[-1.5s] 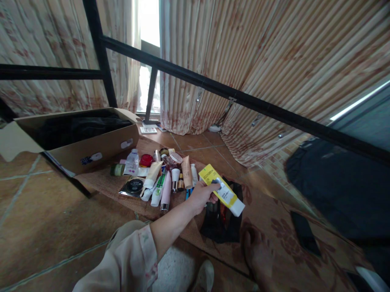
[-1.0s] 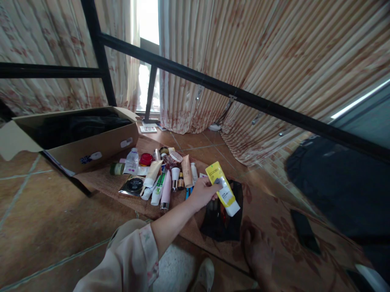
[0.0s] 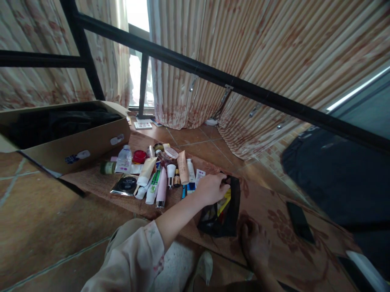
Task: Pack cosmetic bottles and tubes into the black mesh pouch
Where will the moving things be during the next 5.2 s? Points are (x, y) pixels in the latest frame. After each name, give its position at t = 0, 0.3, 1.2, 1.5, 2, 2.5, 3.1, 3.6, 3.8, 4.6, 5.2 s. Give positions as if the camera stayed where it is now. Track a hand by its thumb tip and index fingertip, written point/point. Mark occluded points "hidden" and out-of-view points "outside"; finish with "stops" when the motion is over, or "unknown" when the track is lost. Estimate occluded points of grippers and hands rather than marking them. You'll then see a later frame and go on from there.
large peach cosmetic tube: (183, 168) (183, 168) (183, 168) (183, 168) (182, 168) (181, 168) (187, 170) (207, 171) (212, 177) stops
left hand: (228, 186)/(226, 180) (214, 186)/(215, 182) (186, 180)/(183, 177) (190, 194)/(187, 190) (189, 189)/(184, 186) (191, 178)/(184, 171) (194, 180)/(186, 169) (204, 184)/(212, 175) (209, 183)/(216, 180) (204, 169)/(224, 184) (204, 170)/(223, 183)

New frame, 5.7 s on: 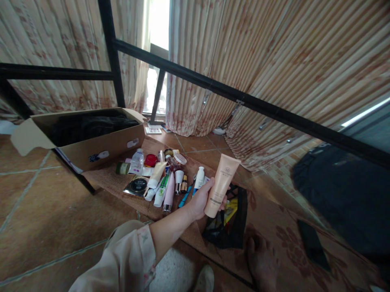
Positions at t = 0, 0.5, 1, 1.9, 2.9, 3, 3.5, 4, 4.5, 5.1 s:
left hand: (213, 177)/(230, 190) (215, 181)/(224, 187) (225, 191)/(221, 189) (226, 189)/(220, 187) (223, 184)/(223, 190) (223, 184)/(223, 190) (225, 187)/(222, 191) (226, 194)/(219, 186) (225, 194)/(221, 188) (224, 192)/(222, 190)

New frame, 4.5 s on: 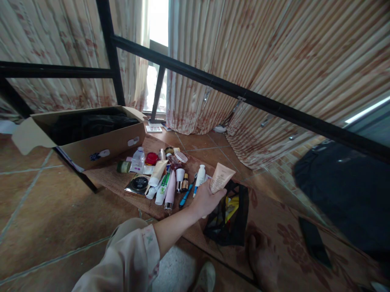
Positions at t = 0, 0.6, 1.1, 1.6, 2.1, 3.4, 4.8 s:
left hand: (226, 192)/(223, 186) (225, 190)/(223, 188) (223, 196)/(217, 184) (220, 186)/(218, 182) (218, 181)/(222, 178) (212, 169)/(226, 181) (210, 170)/(225, 182)

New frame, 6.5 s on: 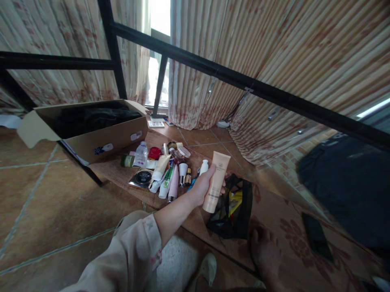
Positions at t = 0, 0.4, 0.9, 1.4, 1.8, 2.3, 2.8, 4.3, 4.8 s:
large peach cosmetic tube: (216, 182) (216, 183) (215, 185) (214, 191) (215, 192) (212, 195) stops
left hand: (213, 164)/(228, 176) (214, 164)/(228, 176) (214, 165)/(228, 176) (216, 166)/(228, 177) (217, 167)/(229, 179) (213, 168)/(223, 176) (214, 170)/(221, 176) (220, 177)/(220, 175) (221, 181)/(222, 176)

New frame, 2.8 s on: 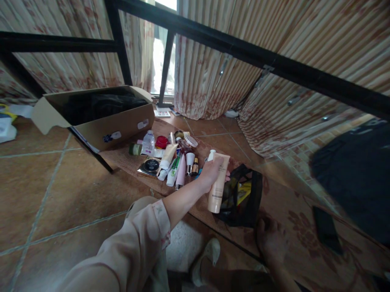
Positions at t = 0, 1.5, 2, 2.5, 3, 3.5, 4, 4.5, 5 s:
large peach cosmetic tube: (218, 183) (217, 181) (218, 182) (219, 177) (222, 176) (224, 175) (229, 161) (233, 161) (236, 159)
left hand: (222, 159)/(230, 165) (229, 167)/(229, 164) (230, 170)/(231, 166) (233, 177)/(235, 172) unknown

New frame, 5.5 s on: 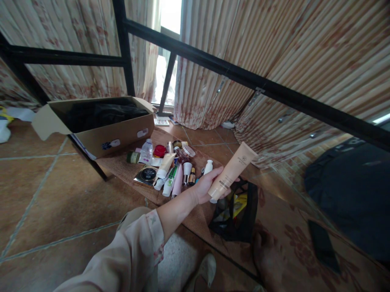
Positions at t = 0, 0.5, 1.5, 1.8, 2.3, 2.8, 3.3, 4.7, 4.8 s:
large peach cosmetic tube: (232, 171) (232, 172) (230, 171) (230, 172) (230, 172) (230, 176) (234, 186) (246, 201) (248, 202)
left hand: (223, 167)/(240, 178) (223, 168)/(239, 176) (222, 167)/(238, 178) (221, 167)/(237, 177) (222, 166)/(237, 176) (224, 169)/(237, 179) (233, 183)/(237, 189) (257, 205)/(246, 198) (258, 207)/(246, 197)

